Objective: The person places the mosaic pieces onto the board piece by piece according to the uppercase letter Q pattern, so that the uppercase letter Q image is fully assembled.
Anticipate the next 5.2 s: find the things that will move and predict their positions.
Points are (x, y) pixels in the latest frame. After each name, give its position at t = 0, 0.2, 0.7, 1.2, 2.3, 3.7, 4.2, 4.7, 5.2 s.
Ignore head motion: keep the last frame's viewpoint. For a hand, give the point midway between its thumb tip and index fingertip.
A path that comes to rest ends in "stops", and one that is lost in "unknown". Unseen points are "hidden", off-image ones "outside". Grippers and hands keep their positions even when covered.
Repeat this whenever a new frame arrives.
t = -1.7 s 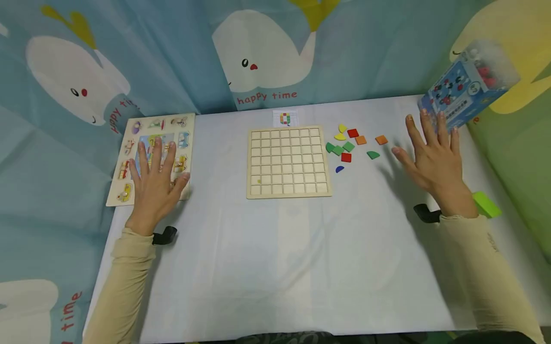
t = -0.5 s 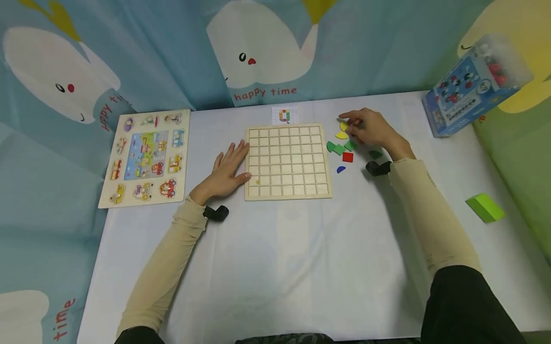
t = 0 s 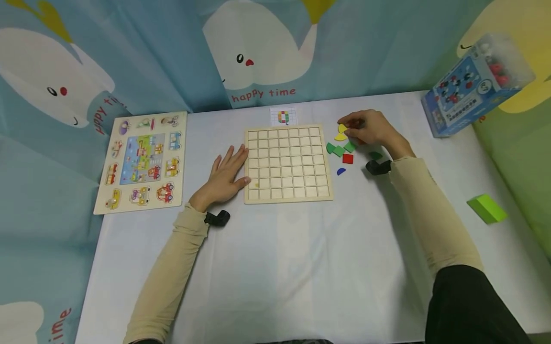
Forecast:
yellow quarter-circle mosaic piece: (342, 128) (341, 128) (340, 125) (335, 118) (279, 138) (273, 143) stops
right hand: (353, 128) (353, 128) (354, 126) (348, 118) (293, 136) (287, 143) (289, 138) (344, 121) (366, 131)

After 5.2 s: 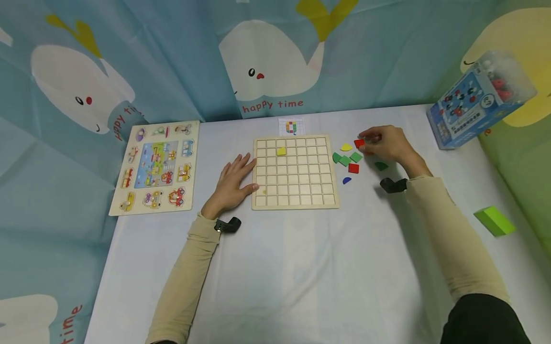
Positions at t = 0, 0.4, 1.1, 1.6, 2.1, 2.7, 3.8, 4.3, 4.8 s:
red square mosaic piece: (360, 143) (359, 144) (359, 143) (358, 136) (337, 138) (311, 144) (293, 149) stops
right hand: (371, 141) (371, 143) (371, 141) (368, 133) (347, 138) (322, 143) (304, 149) stops

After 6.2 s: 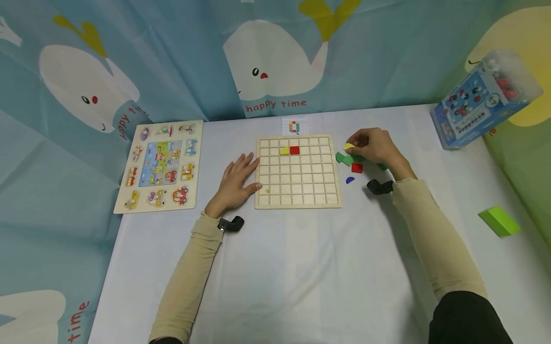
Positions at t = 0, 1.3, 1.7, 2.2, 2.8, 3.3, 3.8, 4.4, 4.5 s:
yellow quarter-circle mosaic piece: (350, 146) (347, 133) (343, 138) (326, 139) (315, 142) (309, 146) (305, 150) stops
right hand: (360, 148) (360, 133) (355, 137) (338, 137) (327, 142) (321, 145) (319, 151) stops

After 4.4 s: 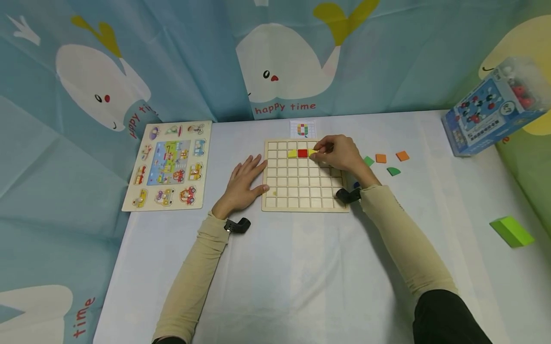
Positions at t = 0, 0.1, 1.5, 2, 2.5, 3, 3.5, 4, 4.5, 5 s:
green square mosaic piece: (356, 165) (356, 165) (356, 165) (356, 165) (355, 164) (356, 163) (358, 158) (353, 153) (339, 150) (325, 153)
right hand: (326, 154) (326, 153) (334, 150) (360, 154) (365, 162) (366, 165) (369, 159) (364, 153) (351, 149) (337, 152)

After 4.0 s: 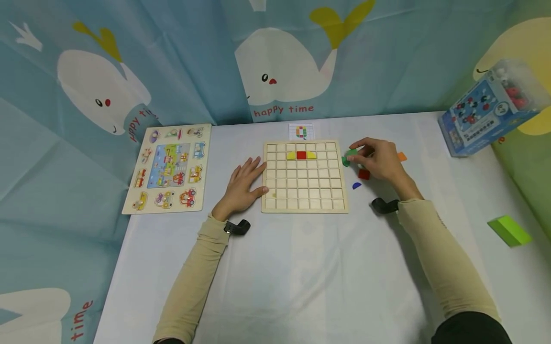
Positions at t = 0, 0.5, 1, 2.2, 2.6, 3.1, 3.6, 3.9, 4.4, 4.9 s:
green square mosaic piece: (351, 154) (337, 151) (324, 155) (312, 164) stops
right hand: (362, 154) (349, 151) (336, 154) (324, 163) (327, 163) (326, 163) (336, 159) (357, 158) (378, 161) (379, 164)

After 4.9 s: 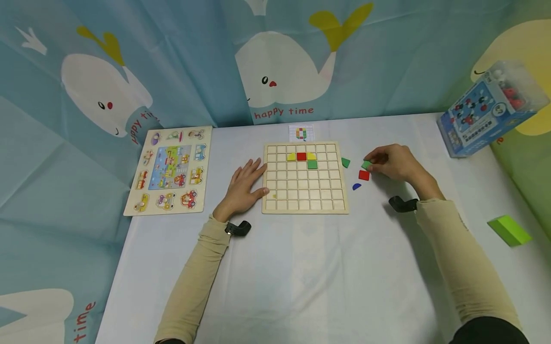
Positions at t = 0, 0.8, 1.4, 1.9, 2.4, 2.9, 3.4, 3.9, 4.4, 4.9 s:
green square mosaic piece: (367, 164) (367, 157) (355, 157) (341, 159) (324, 165) (317, 169) (314, 172) stops
right hand: (378, 165) (378, 157) (367, 157) (351, 160) (336, 165) (329, 168) (325, 172) stops

